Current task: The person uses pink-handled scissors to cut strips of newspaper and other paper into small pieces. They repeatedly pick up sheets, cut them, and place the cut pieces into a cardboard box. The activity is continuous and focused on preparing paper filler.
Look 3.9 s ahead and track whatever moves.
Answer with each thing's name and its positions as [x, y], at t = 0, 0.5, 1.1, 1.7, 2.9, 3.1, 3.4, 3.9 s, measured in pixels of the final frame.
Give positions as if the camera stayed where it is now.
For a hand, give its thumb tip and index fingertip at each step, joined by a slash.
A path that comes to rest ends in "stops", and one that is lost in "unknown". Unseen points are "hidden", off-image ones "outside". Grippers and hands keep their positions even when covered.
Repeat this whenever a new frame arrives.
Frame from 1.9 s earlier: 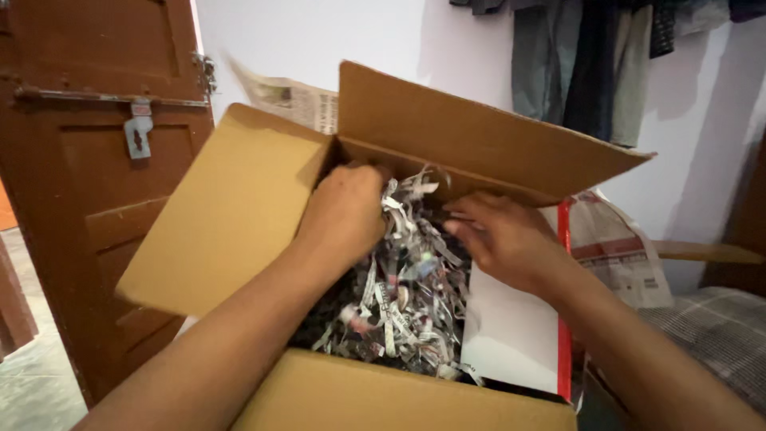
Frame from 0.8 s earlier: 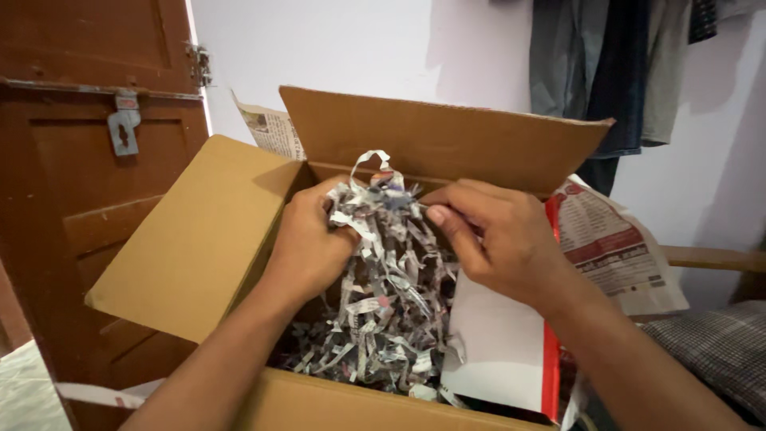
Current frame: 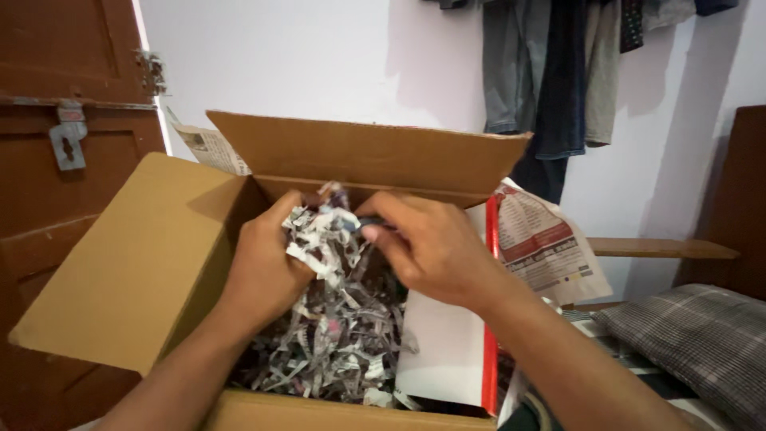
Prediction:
pink-handled scissors: [366, 223] [369, 224] [377, 357] hidden [379, 248] [371, 249] [369, 217] [367, 211]
bunch of shredded newspaper: [329, 293] [327, 294] [331, 327] [361, 316] [334, 304] [337, 308] [332, 319] [331, 315]
left hand: [325, 243]/[320, 212] [330, 245]/[320, 214] [313, 272]/[331, 247] [368, 399]/[398, 355] [319, 275]/[347, 254] [330, 283]/[346, 257] [300, 287]/[318, 262] [305, 270]/[296, 246]
right hand: [368, 232]/[366, 218] [372, 230]/[370, 211] [367, 361]/[390, 335] [427, 345]/[426, 325] [382, 270]/[370, 248] [366, 264]/[365, 243] [399, 207]/[399, 193] [400, 209]/[395, 196]

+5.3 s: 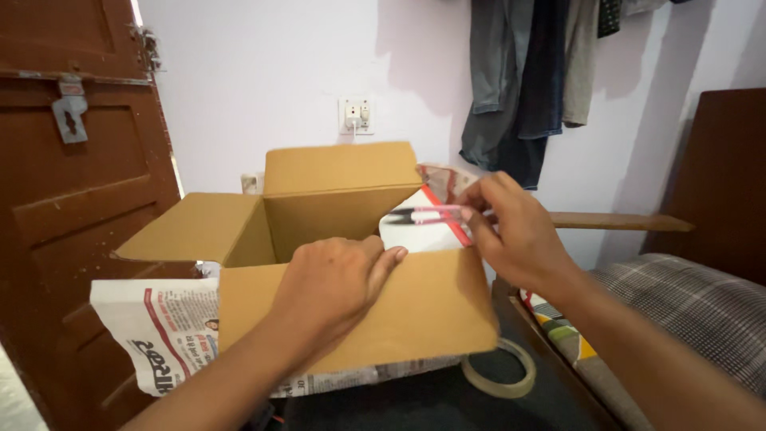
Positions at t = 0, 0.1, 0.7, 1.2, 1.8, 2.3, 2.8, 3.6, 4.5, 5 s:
pink-handled scissors: [429, 215] [427, 228] [423, 239] [402, 273] [409, 242] [415, 217] [403, 225] [419, 226] [472, 233] [529, 248]
large open cardboard box: [347, 263] [361, 263] [367, 272] [372, 271] [377, 269] [370, 271] [370, 271] [381, 267] [366, 285] [366, 314]
bunch of shredded newspaper: hidden hidden hidden [338, 247] [375, 270] [361, 267] [355, 275] [354, 279] hidden hidden
left hand: [402, 253]/[372, 266] [409, 250]/[387, 271] [404, 264]/[370, 262] [395, 321]/[388, 249] [377, 266]/[379, 262] [343, 215]/[344, 203] [355, 223]/[359, 221] [331, 200]/[319, 197] [386, 290]/[337, 255] [380, 253]/[349, 270]
right hand: [463, 213]/[467, 207] [465, 223]/[465, 212] [449, 232]/[449, 225] [419, 256]/[417, 246] [433, 286]/[430, 269] [428, 210]/[428, 228] [408, 233]/[410, 243] [407, 238]/[441, 232] [503, 234]/[499, 230] [533, 263]/[529, 240]

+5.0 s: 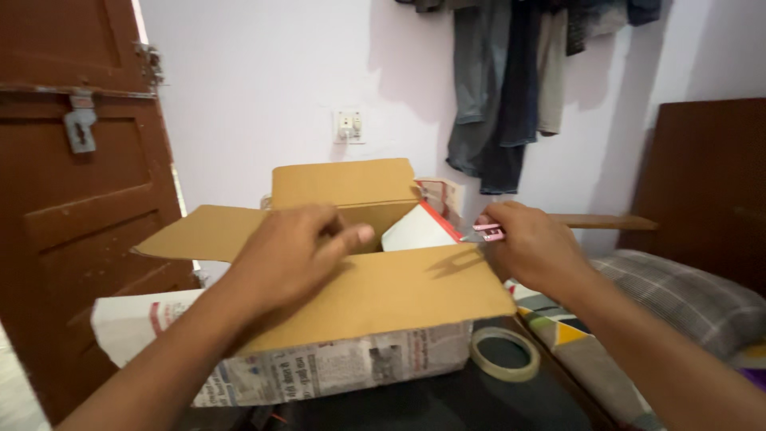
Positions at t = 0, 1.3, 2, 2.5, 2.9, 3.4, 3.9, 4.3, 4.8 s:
pink-handled scissors: [485, 232] hidden hidden hidden hidden hidden hidden hidden outside

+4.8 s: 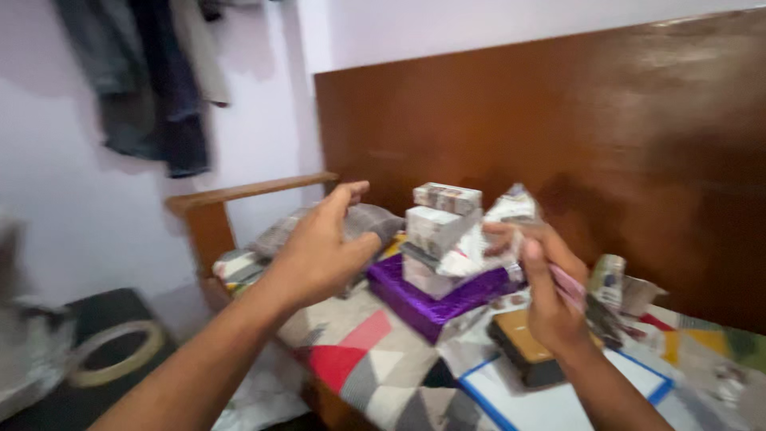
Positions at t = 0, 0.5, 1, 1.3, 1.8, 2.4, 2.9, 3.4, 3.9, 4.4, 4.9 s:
pink-handled scissors: [570, 291] [167, 137] outside outside outside outside outside outside outside outside outside
small torn newspaper piece: [493, 233] outside outside outside outside outside outside outside outside outside outside
left hand: [369, 237]/[359, 184] outside outside outside outside outside outside outside outside outside outside
right hand: [532, 246]/[503, 244] [59, 128]/outside outside outside outside outside outside outside outside outside outside

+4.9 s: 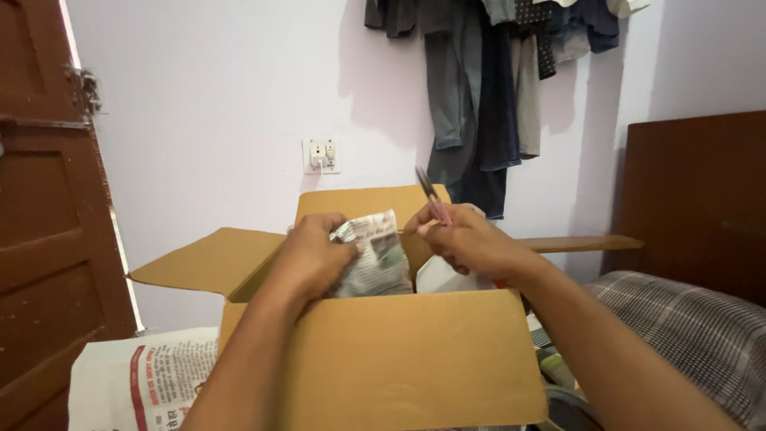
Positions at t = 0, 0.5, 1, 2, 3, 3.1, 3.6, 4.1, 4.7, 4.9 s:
pink-handled scissors: [434, 201] [417, 213] [392, 170] [405, 180] hidden hidden [409, 169] [391, 184] [384, 187] [381, 189]
small torn newspaper piece: [371, 256] [373, 239] [347, 204] [354, 234] [348, 211] [350, 214] [363, 206] [346, 221] [336, 239] [334, 242]
left hand: [356, 250]/[354, 241] [356, 224]/[363, 214] [336, 206]/[276, 160] [347, 228]/[342, 232] [319, 224]/[344, 205] [315, 226]/[346, 208] [336, 222]/[329, 185] [350, 247]/[347, 239] [352, 223]/[363, 209] [351, 222]/[353, 225]
right hand: [418, 226]/[409, 234] [392, 244]/[413, 254] [377, 197]/[404, 210] [378, 209]/[385, 222] [407, 169]/[391, 207] [383, 176]/[420, 224] [377, 191]/[393, 193] [360, 217]/[371, 207] [353, 214]/[361, 216] [355, 219]/[366, 219]

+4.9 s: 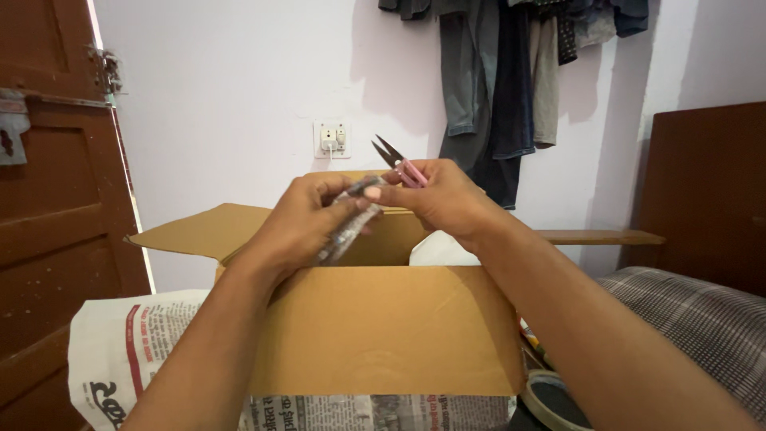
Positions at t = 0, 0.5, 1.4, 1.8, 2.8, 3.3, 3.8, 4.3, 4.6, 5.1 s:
pink-handled scissors: [401, 165] [412, 173] [368, 180] [367, 181] [375, 174] [368, 182] [366, 182] [363, 198] [362, 204] [372, 202]
small torn newspaper piece: [352, 218] [369, 223] [338, 215] [339, 218] [335, 219] [346, 221] [345, 222] [350, 232] stops
left hand: [370, 198]/[372, 202] [390, 234]/[375, 195] [353, 189]/[364, 180] [359, 193]/[368, 185] [345, 172]/[359, 188] [361, 189]/[371, 200] [363, 190]/[375, 200] [368, 207]/[365, 223] [361, 214]/[364, 231] [359, 208]/[368, 217]
right hand: [374, 194]/[384, 196] [388, 200]/[398, 202] [373, 191]/[366, 186] [375, 194]/[368, 184] [379, 187]/[371, 179] [376, 197]/[362, 188] [376, 195]/[366, 184] [371, 208]/[368, 195] [373, 214]/[362, 200] [390, 217]/[389, 205]

